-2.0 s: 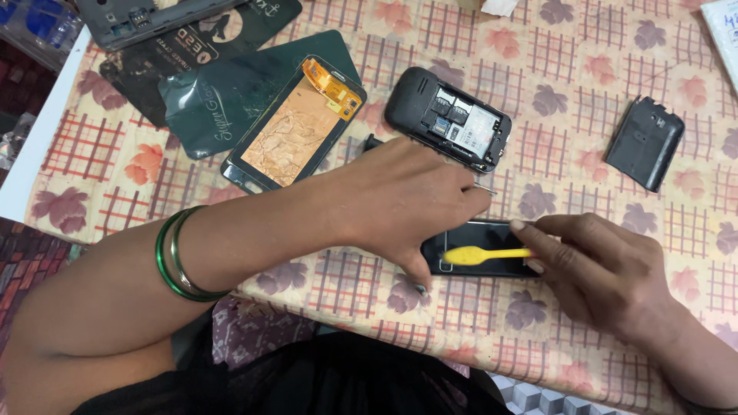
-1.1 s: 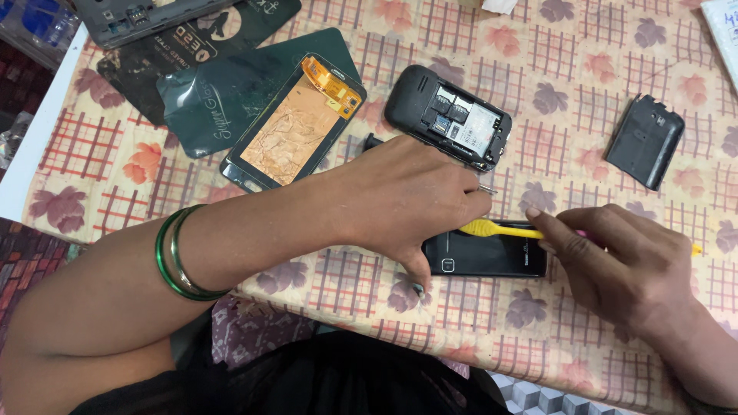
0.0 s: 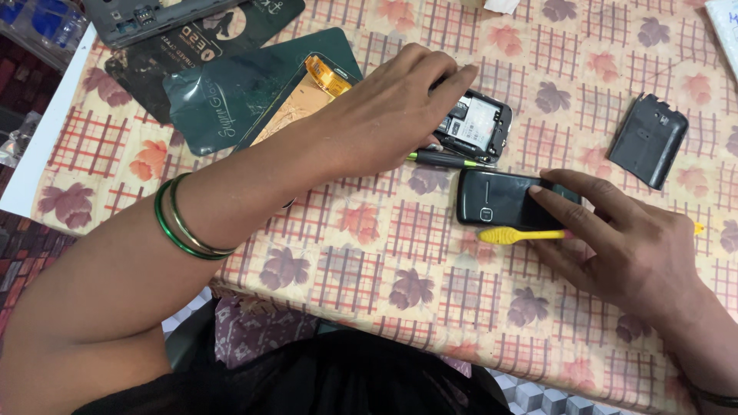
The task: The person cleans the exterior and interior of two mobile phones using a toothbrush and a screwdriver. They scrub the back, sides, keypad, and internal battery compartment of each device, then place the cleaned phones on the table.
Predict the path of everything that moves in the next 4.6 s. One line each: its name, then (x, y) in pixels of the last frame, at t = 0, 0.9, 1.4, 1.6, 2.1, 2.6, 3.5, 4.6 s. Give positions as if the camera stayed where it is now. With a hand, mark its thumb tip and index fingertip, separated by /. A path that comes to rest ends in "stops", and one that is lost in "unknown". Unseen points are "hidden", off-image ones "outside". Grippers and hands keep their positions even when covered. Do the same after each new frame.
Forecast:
yellow and pink toothbrush: (582, 234) (604, 201) (619, 260) (575, 322) (539, 325) (543, 321) (540, 321) (585, 277)
glossy black phone: (519, 201) (538, 168) stops
black phone with open battery compartment: (450, 116) (473, 239) (467, 233) (466, 231) (464, 232) (461, 227) (462, 230) (462, 211)
left hand: (415, 120)/(470, 63) (412, 222)/(489, 189) (426, 243)/(464, 206) (435, 251)/(464, 208) (438, 250)/(452, 210) (409, 229)/(444, 188) (402, 231)/(441, 195) (418, 218)/(403, 184)
right hand: (535, 242)/(544, 197) (550, 214)/(567, 162) (569, 248)/(573, 205) (514, 307)/(517, 280) (506, 301)/(487, 270) (496, 295)/(487, 264) (496, 293)/(486, 262) (530, 256)/(540, 227)

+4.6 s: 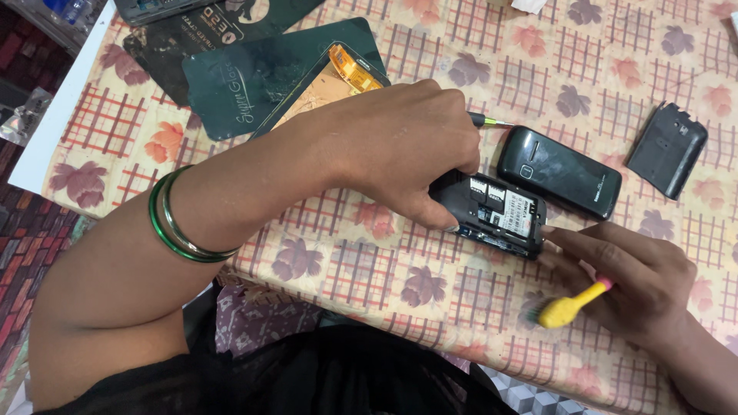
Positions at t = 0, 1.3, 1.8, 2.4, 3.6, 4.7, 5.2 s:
yellow and pink toothbrush: (602, 286) (566, 225) (578, 220) (581, 229) (582, 221) (563, 282) (555, 276)
black phone with open battery compartment: (484, 212) (475, 233) (483, 223) (487, 227) (479, 224) (476, 226) (476, 215)
left hand: (437, 216)/(425, 181) (416, 215)/(500, 175) (417, 214)/(501, 170) (418, 213)/(492, 180) (445, 258)/(500, 200) (444, 242)/(504, 206) (450, 241)/(519, 189)
right hand: (546, 262)/(558, 233) (572, 230)/(560, 208) (574, 224)/(574, 199) (560, 235)/(559, 209) (585, 230)/(571, 204) (519, 290)/(524, 250) (531, 272)/(516, 241)

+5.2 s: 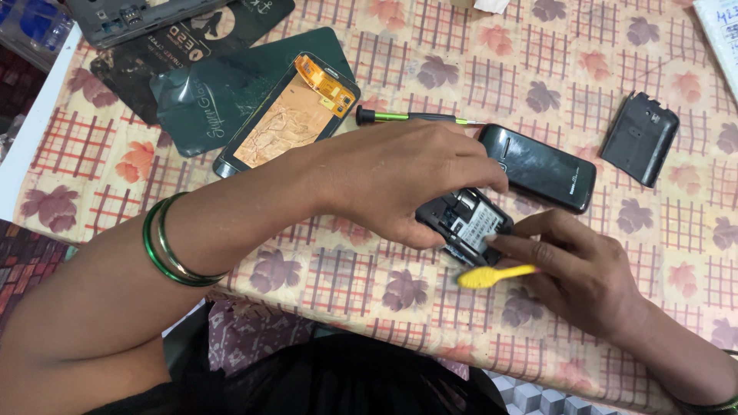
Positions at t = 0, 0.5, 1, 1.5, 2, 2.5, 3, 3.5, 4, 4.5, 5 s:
yellow and pink toothbrush: (540, 269) (571, 229) (572, 205) (672, 161) (557, 219) (554, 217) (556, 219) (573, 222) stops
black phone with open battery compartment: (457, 213) (450, 213) (463, 212) (449, 214) (441, 211) (445, 216) (446, 216) (453, 232) (448, 232) stops
green and black screwdriver: (417, 118) (417, 118) (417, 118) (417, 118) (417, 118) (417, 118) (417, 118) (417, 118) (421, 120) (439, 80) (549, 241)
left hand: (431, 241)/(494, 186) (424, 252)/(493, 179) (431, 247)/(501, 180) (411, 243)/(473, 182) (420, 208)/(440, 143) (407, 242)/(469, 183) (409, 249)/(459, 183) (431, 269)/(461, 199) (410, 105)/(427, 75) (408, 69)/(413, 54) (532, 262)/(534, 233)
right hand: (516, 266)/(499, 237) (553, 227)/(541, 196) (571, 205)/(558, 199) (655, 176)/(653, 159) (558, 228)/(566, 209) (550, 217)/(548, 202) (504, 255)/(526, 214) (488, 286)/(509, 203) (491, 287)/(512, 207) (497, 297)/(521, 209) (541, 237)/(555, 219)

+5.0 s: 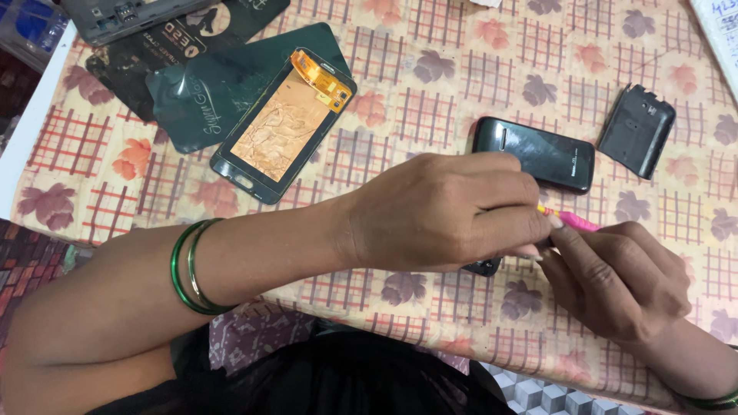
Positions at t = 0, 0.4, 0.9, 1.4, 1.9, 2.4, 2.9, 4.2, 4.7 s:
green and black screwdriver: (547, 239) (690, 214) (656, 236) (617, 245) (599, 253) (594, 257) (592, 257) (585, 234) (578, 258)
left hand: (529, 259)/(531, 231) (455, 285)/(509, 163) (429, 262)/(485, 185) (428, 251)/(445, 196) (437, 265)/(451, 194) stops
right hand: (538, 235)/(551, 216) (621, 208)/(630, 199) (575, 244)/(576, 226) (566, 262)/(578, 234) (560, 260)/(576, 243) (554, 267)/(573, 248) (554, 269)/(566, 245) (563, 255)/(558, 222) (544, 260)/(559, 229)

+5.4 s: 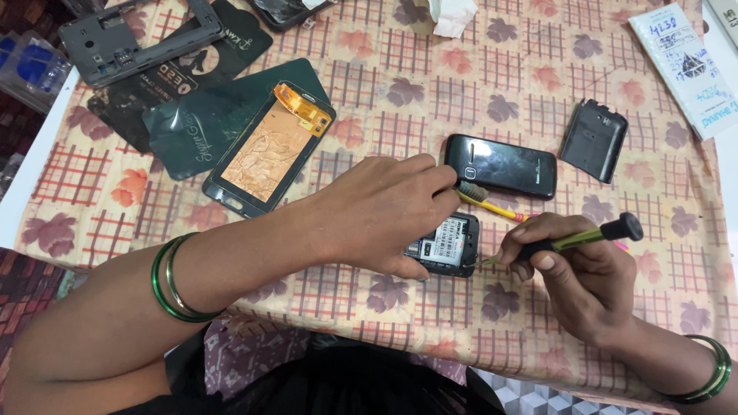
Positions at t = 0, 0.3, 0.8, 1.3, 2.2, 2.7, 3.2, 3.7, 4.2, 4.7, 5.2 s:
black phone with open battery compartment: (420, 237) (422, 238) (425, 238) (423, 237) (431, 239) (432, 238) (428, 232) (423, 223) (419, 221) (421, 223) (418, 236)
green and black screwdriver: (555, 244) (574, 243) (588, 231) (581, 234) (586, 269) (596, 265) (591, 260) (570, 262) (565, 259) (578, 252) (588, 228)
left hand: (414, 276)/(437, 204) (412, 279)/(448, 198) (416, 280)/(438, 198) (393, 283)/(435, 194) (367, 278)/(431, 191) (373, 275)/(421, 198) (374, 252)/(426, 190) (366, 216)/(440, 182) (357, 212)/(436, 175) (362, 212)/(439, 179) (356, 215)/(444, 192)
right hand: (542, 253)/(524, 233) (569, 251)/(546, 232) (584, 237)/(569, 223) (577, 244)/(585, 217) (587, 271)/(597, 243) (594, 270)/(609, 242) (577, 264)/(607, 237) (556, 269)/(582, 243) (535, 273)/(585, 239) (566, 256)/(592, 233) (584, 228)/(593, 209)

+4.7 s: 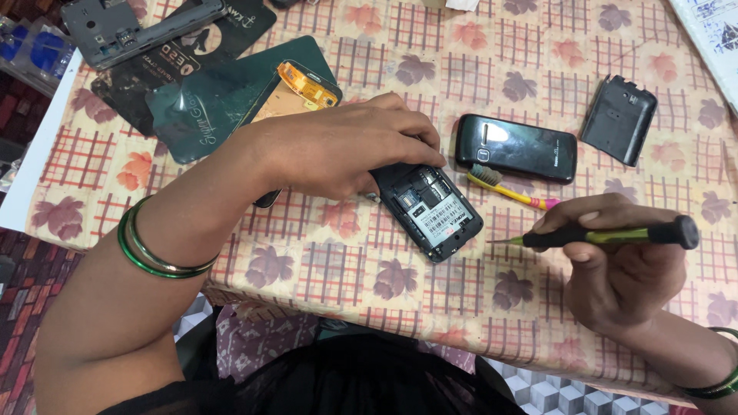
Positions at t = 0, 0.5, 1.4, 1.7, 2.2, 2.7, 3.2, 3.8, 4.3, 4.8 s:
black phone with open battery compartment: (426, 207) (422, 221) (428, 212) (429, 218) (432, 220) (431, 223) (428, 216) (426, 221) stops
green and black screwdriver: (589, 236) (601, 211) (620, 191) (622, 195) (619, 202) (616, 191) (527, 174) (515, 214) (510, 212) (519, 218)
left hand: (365, 198)/(444, 162) (359, 200)/(448, 176) (384, 212)/(449, 144) (385, 215)/(450, 152) (386, 217)/(445, 162) (384, 214)/(443, 162) (384, 209)/(441, 157) (391, 217)/(447, 169) stops
right hand: (576, 241)/(605, 216) (597, 211)/(607, 190) (617, 194)/(624, 176) (619, 199)/(624, 183) (625, 207)/(631, 180) (629, 205)/(629, 170) (502, 185)/(528, 160) (508, 222)/(517, 201) (501, 221)/(510, 201) (513, 218)/(519, 200)

